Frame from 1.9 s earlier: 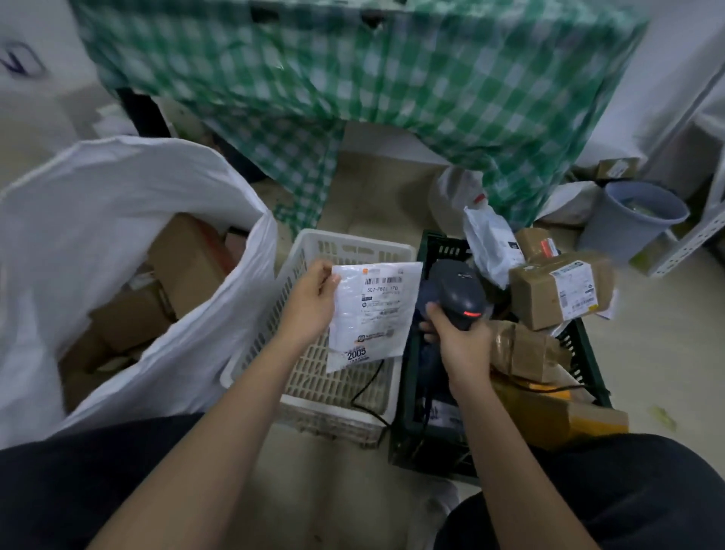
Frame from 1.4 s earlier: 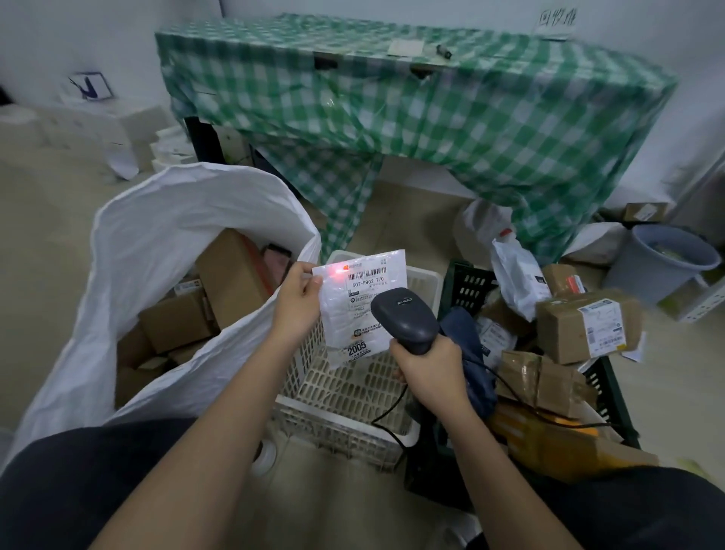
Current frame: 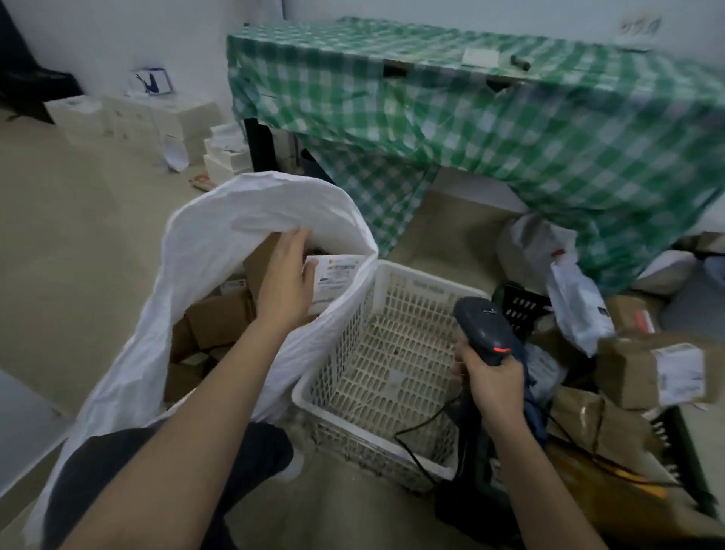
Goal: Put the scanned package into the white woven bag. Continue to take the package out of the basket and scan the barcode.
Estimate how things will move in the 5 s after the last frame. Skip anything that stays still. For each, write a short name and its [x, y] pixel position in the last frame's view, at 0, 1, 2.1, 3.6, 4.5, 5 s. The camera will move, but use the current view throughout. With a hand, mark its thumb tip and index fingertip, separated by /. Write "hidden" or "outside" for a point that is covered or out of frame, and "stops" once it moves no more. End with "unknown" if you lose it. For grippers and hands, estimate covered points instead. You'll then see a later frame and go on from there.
black barcode scanner: [485, 331] [602, 408] [678, 368] [545, 346] [526, 355] [551, 345]
large navy plastic mailer: [528, 397] [538, 393] [574, 325] [558, 337] [543, 326] [539, 322]
left hand: [312, 260]/[307, 231] [520, 354]/[518, 360] [561, 219]/[581, 223] [482, 330]/[476, 334] [474, 306]/[481, 306] [478, 295]/[482, 301]
right hand: [460, 345]/[463, 353] [577, 414]/[579, 420] [628, 357]/[645, 371] [544, 363]/[548, 369] [526, 366]/[539, 376] [537, 357]/[550, 370]

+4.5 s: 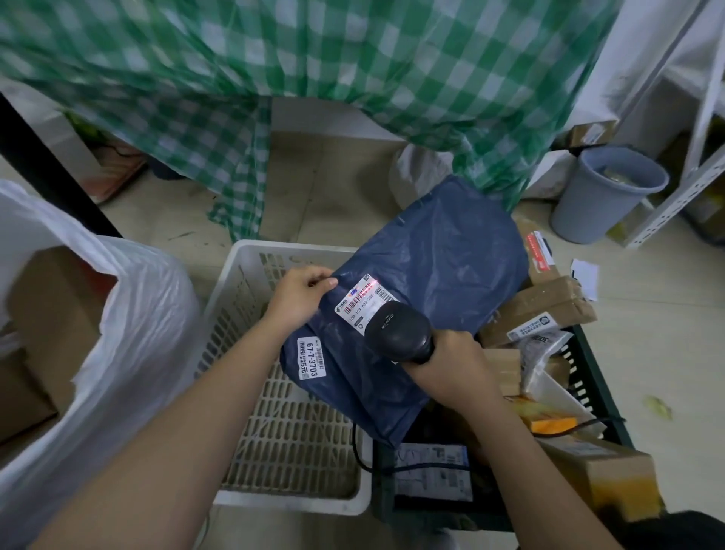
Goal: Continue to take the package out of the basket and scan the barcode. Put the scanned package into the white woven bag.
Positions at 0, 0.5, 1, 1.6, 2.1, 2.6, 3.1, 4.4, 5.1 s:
black barcode scanner: [400, 333] [426, 312] [449, 239] [52, 347] [51, 337] outside [80, 313] [132, 253] [124, 240]
large navy plastic mailer: [413, 289] [403, 290] [311, 375] hidden outside outside outside outside outside
white woven bag: [85, 352] [85, 352] [85, 352] [85, 352] [85, 352] [85, 352] [85, 352] [82, 411] [101, 382]
left hand: [334, 281]/[342, 279] [331, 268]/[334, 276] [258, 230]/[261, 235] outside outside outside outside [50, 414]/[56, 403] outside
right hand: [403, 348]/[420, 356] [412, 334]/[431, 346] [406, 279]/[442, 234] [49, 457]/[40, 371] [6, 430]/[40, 370] outside [40, 376]/[58, 352] [114, 294]/[125, 278] [91, 277]/[117, 250]

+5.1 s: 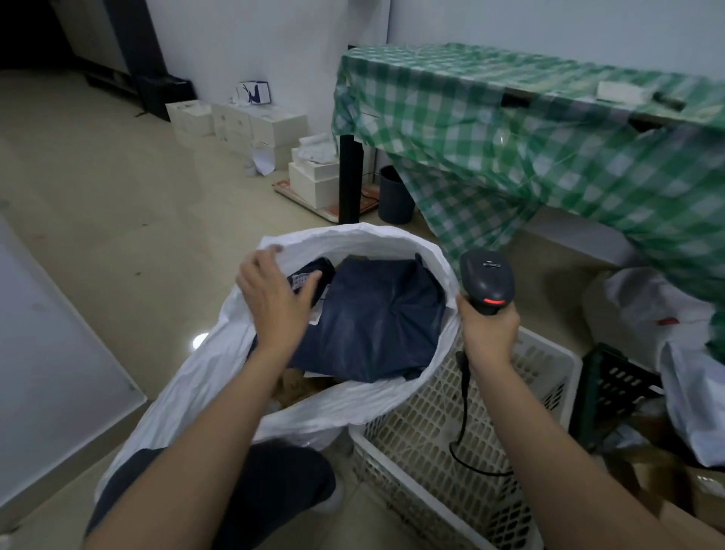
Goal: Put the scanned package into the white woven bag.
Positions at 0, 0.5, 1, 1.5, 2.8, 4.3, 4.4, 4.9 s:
black barcode scanner: [487, 281] [452, 231] [483, 217] [588, 331] outside [707, 544] [679, 535] outside
brown box with yellow tape and blue dot: hidden hidden hidden hidden outside [589, 495] [570, 493] [540, 529]
white woven bag: [317, 346] [314, 324] [308, 313] [289, 320] stops
left hand: [315, 272]/[281, 250] [255, 210]/[256, 218] [242, 155]/[245, 163] [409, 250]/[416, 225] outside outside/[557, 451] outside/[539, 457] [533, 526]/[503, 459]
right hand: [456, 294]/[475, 285] [427, 251]/[444, 239] [462, 247]/[477, 234] [544, 354]/[557, 355] outside [669, 533]/[679, 531] [643, 530]/[652, 527] outside/[619, 549]

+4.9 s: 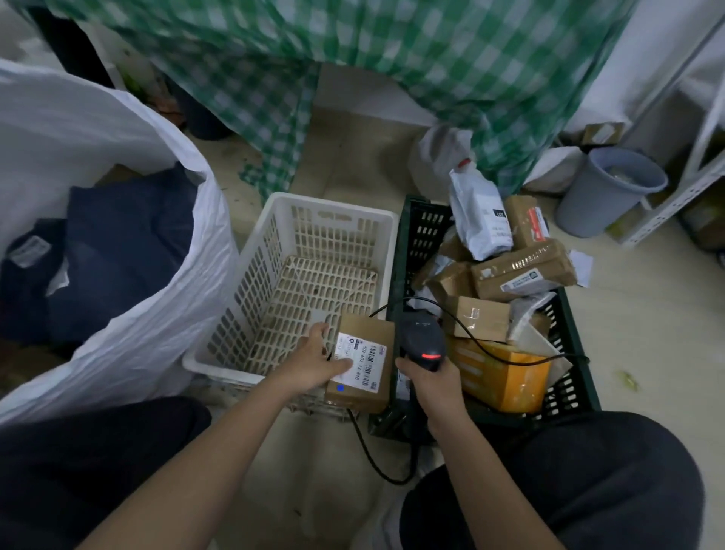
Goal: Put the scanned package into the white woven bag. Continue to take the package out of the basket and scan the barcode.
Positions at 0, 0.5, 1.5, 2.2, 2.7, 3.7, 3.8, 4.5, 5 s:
black barcode scanner: [423, 341] [429, 364] [368, 281] [352, 320] [373, 291] [325, 276] [356, 293] [521, 345] [551, 308]
brown box with yellow tape and blue dot: [362, 361] [353, 364] [303, 293] [308, 277] [298, 270] outside stops
left hand: [352, 361]/[328, 322] [346, 360]/[323, 326] [274, 316]/[243, 304] [280, 305]/[251, 288] [246, 312]/[215, 296] [106, 277]/[105, 253] [177, 280]/[177, 262] [446, 363]/[442, 340] [515, 289]/[505, 258]
right hand: [397, 359]/[411, 345] [400, 373]/[415, 365] [345, 299]/[355, 302] [334, 341]/[353, 365] [339, 311]/[353, 323] [299, 288]/[309, 299] [331, 304]/[340, 318] [494, 345]/[498, 350] [528, 304]/[532, 312]

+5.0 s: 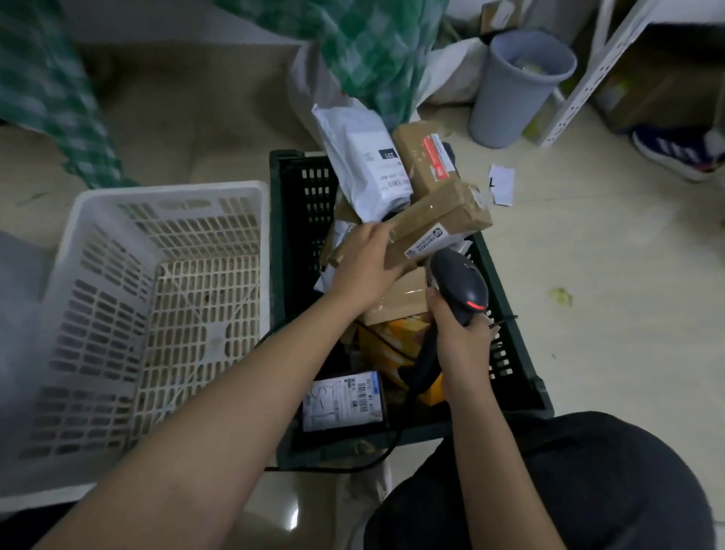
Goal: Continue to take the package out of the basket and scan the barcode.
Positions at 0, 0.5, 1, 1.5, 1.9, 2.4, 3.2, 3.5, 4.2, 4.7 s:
black barcode scanner: [459, 286] [482, 280] [396, 297] [261, 364] [216, 346] [145, 390] [92, 449] [42, 455] outside outside
larger brown box with yellow-cornered label: [433, 225] [441, 219] [310, 284] [202, 348] [195, 362] [181, 300] [180, 285] [137, 289] outside outside
left hand: [416, 261]/[398, 221] [440, 245]/[419, 195] [258, 289]/[257, 274] [122, 423]/[62, 399] [69, 465]/[63, 425] [79, 418]/[54, 377] [34, 440]/[16, 376] outside outside outside
right hand: [429, 287]/[436, 296] [452, 282]/[453, 292] [361, 308]/[367, 309] [217, 395]/[247, 386] [195, 382]/[216, 359] [124, 431]/[163, 451] [116, 494]/[154, 532] [24, 525]/[89, 509] outside outside

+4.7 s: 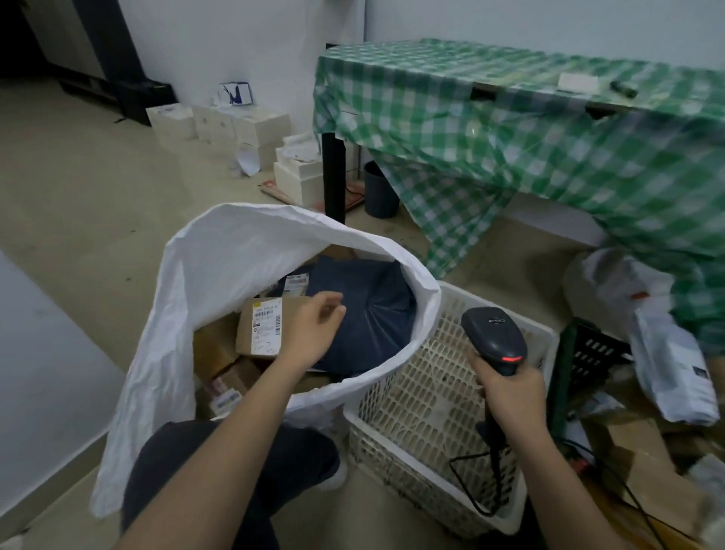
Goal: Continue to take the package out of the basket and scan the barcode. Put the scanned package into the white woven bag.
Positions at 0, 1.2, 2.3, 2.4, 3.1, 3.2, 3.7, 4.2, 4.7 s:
black barcode scanner: [494, 339] outside [660, 450] [647, 452] [641, 423] [628, 423] [599, 430] [617, 419] [516, 343]
small brown box marked 4-3: [663, 493] [664, 494] [559, 434] [545, 438] [518, 381] [520, 374] [521, 366] [517, 370] [315, 313]
left hand: [342, 307]/[343, 296] [657, 481]/[626, 452] [547, 457]/[559, 411] [541, 472]/[549, 423] [502, 409]/[483, 377] [503, 399]/[485, 362] [501, 388]/[487, 349] [492, 394]/[475, 346] [288, 339]/[266, 318]
right hand: [471, 355]/[482, 372] outside [629, 440]/[641, 446] [616, 435]/[620, 446] [603, 423]/[616, 431] [589, 431]/[604, 450] [571, 446]/[592, 486] [578, 433]/[591, 429] [482, 346]/[487, 362]

